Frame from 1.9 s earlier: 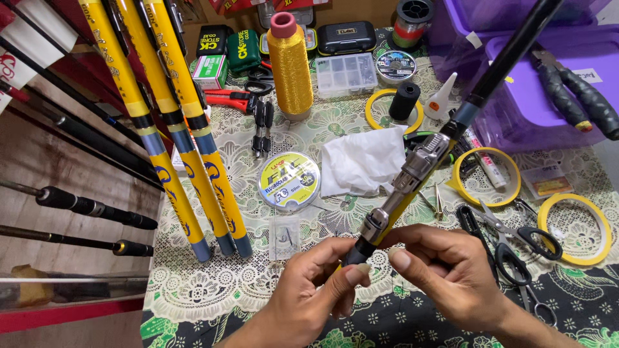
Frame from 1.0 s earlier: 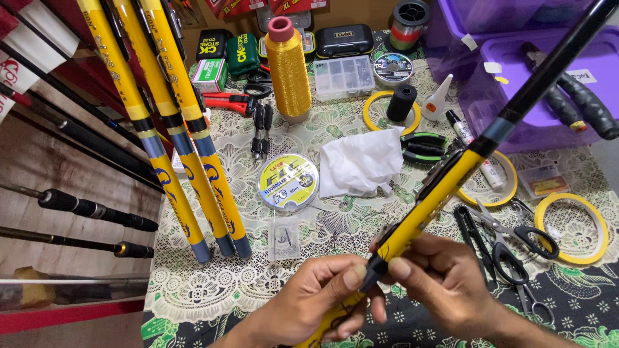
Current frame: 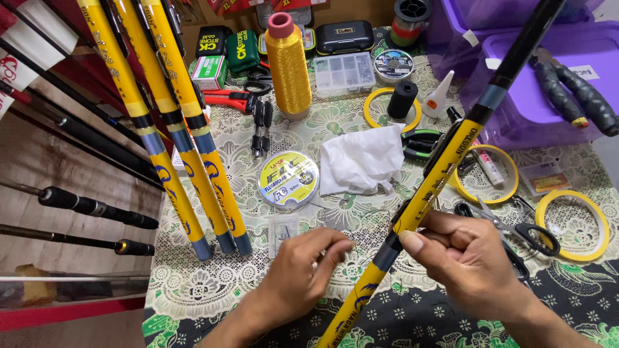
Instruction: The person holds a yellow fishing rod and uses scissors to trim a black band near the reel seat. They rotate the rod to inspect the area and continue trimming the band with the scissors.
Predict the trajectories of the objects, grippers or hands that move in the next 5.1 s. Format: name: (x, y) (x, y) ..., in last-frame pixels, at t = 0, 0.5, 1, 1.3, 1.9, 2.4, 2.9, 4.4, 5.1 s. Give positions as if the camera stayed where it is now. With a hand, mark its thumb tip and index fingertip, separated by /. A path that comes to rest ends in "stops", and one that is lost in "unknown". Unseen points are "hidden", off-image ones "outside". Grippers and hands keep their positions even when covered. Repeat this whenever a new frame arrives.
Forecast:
yellow and black fishing rod: (440, 169) (445, 162) (452, 161) (450, 165) (456, 166) (449, 171) (451, 179) (423, 171) (413, 166)
left hand: (349, 250)/(353, 248) (370, 313)/(371, 283) (336, 238)/(339, 231) (332, 229)/(333, 210) (406, 270)/(398, 221) (400, 274)/(391, 233) (393, 272)/(390, 238) (374, 255)/(373, 222) (370, 253)/(367, 217)
right hand: (406, 239)/(396, 238) (410, 234)/(401, 236) (419, 234)/(403, 224) (417, 237)/(404, 231) (418, 234)/(403, 231) (409, 242)/(434, 256) (425, 242)/(387, 219) (421, 214)/(417, 256) (439, 203)/(407, 198)

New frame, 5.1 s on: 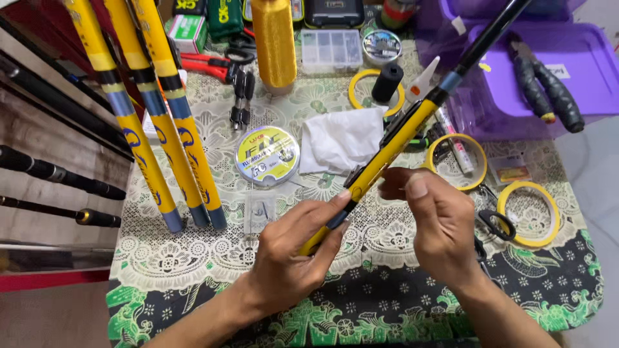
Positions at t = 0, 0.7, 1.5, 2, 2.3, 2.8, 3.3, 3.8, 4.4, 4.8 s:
yellow and black fishing rod: (395, 145) (392, 143) (391, 149) (390, 148) (390, 149) (390, 149) (398, 155) (403, 163) stops
left hand: (346, 228)/(346, 192) (339, 219)/(344, 187) (336, 220)/(343, 190) (338, 218)/(345, 189) (337, 219)/(345, 190) (336, 218)/(343, 190) (339, 223)/(349, 195) (345, 229)/(355, 199) (339, 221)/(352, 194) (339, 221)/(352, 196)
right hand: (415, 183)/(385, 178) (453, 240)/(444, 177) (439, 182)/(425, 176) (397, 181)/(393, 197) (394, 183)/(390, 197) (409, 175)/(402, 188) (371, 224)/(356, 203) (369, 220)/(369, 230) (374, 219)/(358, 204) (366, 214)/(361, 222)

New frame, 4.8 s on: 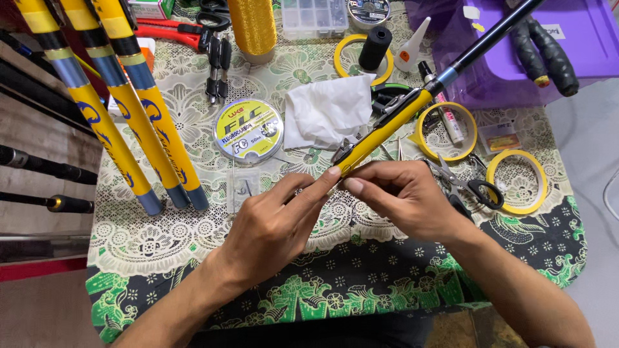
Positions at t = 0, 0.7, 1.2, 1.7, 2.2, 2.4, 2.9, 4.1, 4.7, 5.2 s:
yellow and black fishing rod: (387, 130) (379, 125) (376, 120) (386, 130) (378, 119) (380, 121) (380, 123) (384, 130) (384, 129) (384, 134)
right hand: (351, 186)/(346, 195) (387, 195)/(387, 201) (395, 222)/(406, 229) (399, 193)/(400, 197) (405, 201)/(407, 203) (403, 187)/(401, 180) (394, 187)/(394, 174) (391, 178)/(391, 169) (384, 184)/(377, 170) (363, 199)/(366, 206)

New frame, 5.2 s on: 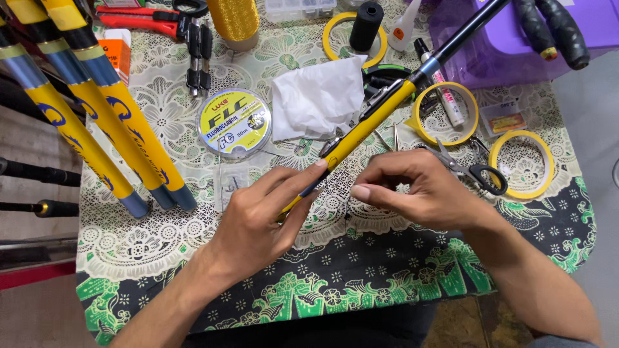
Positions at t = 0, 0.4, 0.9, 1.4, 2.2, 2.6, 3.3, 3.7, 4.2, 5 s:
yellow and black fishing rod: (373, 122) (356, 102) (359, 104) (352, 93) (353, 94) (355, 97) (360, 101) (360, 102) (360, 100) (372, 117)
black-handled scissors: (466, 173) (466, 173) (466, 173) (466, 173) (462, 177) (435, 221) (354, 216) (353, 213) (362, 222) (457, 179)
left hand: (311, 195)/(322, 161) (303, 184)/(304, 150) (303, 185)/(307, 154) (297, 177)/(300, 148) (297, 175)/(303, 146) (298, 172)/(304, 145) (298, 176)/(306, 147) (298, 176)/(307, 150) (299, 176)/(305, 149) (313, 197)/(318, 160)
right hand: (354, 193)/(358, 201) (387, 194)/(391, 195) (397, 217)/(405, 219) (437, 205)/(428, 195) (463, 205)/(474, 160) (429, 243)/(407, 194) (368, 221)/(327, 213) (367, 218)/(326, 209) (373, 230)/(340, 217) (433, 181)/(439, 159)

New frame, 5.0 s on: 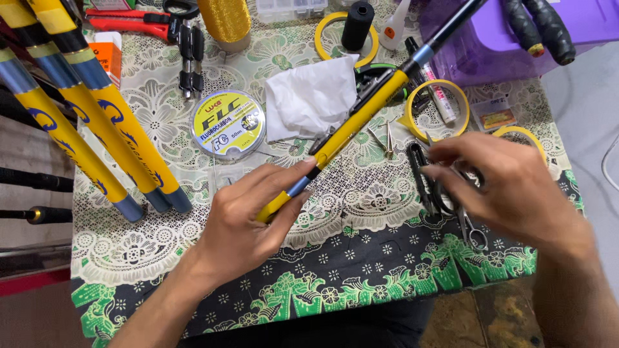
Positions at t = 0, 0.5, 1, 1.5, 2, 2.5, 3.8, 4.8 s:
yellow and black fishing rod: (364, 116) (371, 130) (383, 139) (381, 140) (381, 134) (377, 131) (351, 99) (368, 115)
left hand: (307, 197)/(311, 160) (313, 203)/(319, 170) (317, 210)/(327, 175) (318, 212)/(326, 182) (319, 210)/(325, 173) (318, 208)/(323, 169) (305, 190)/(300, 152) (309, 201)/(313, 169)
right hand: (425, 178)/(431, 156) (341, 190)/(344, 188) (335, 177)/(356, 162) (334, 172)/(342, 160) (352, 170)/(328, 155) (366, 173)/(336, 157) (339, 178)/(324, 168) (357, 231)/(325, 225)

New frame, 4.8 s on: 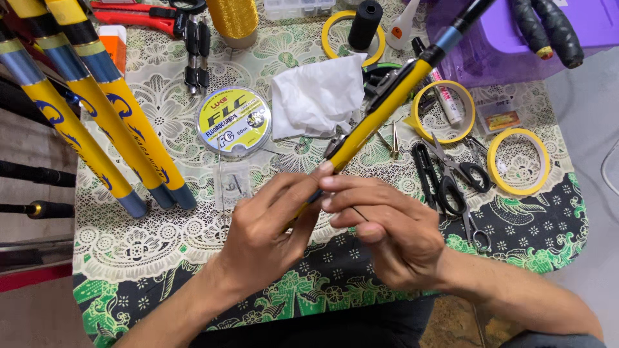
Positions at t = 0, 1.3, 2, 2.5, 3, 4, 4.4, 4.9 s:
yellow and black fishing rod: (381, 113) (402, 137) (374, 106) (371, 104) (345, 78) (331, 73) (328, 71) (339, 78)
left hand: (319, 199)/(325, 166) (336, 211)/(346, 182) (318, 188)/(324, 158) (318, 190)/(294, 139) (302, 174)/(290, 161) (295, 169)/(281, 158) (293, 167)/(276, 158) (300, 176)/(279, 163)
right hand: (373, 229)/(337, 222) (385, 227)/(373, 259) (345, 242)/(346, 251) (406, 215)/(414, 211) (442, 202)/(433, 208) (374, 140)/(372, 139) (354, 135)/(350, 124) (429, 148)/(425, 141)

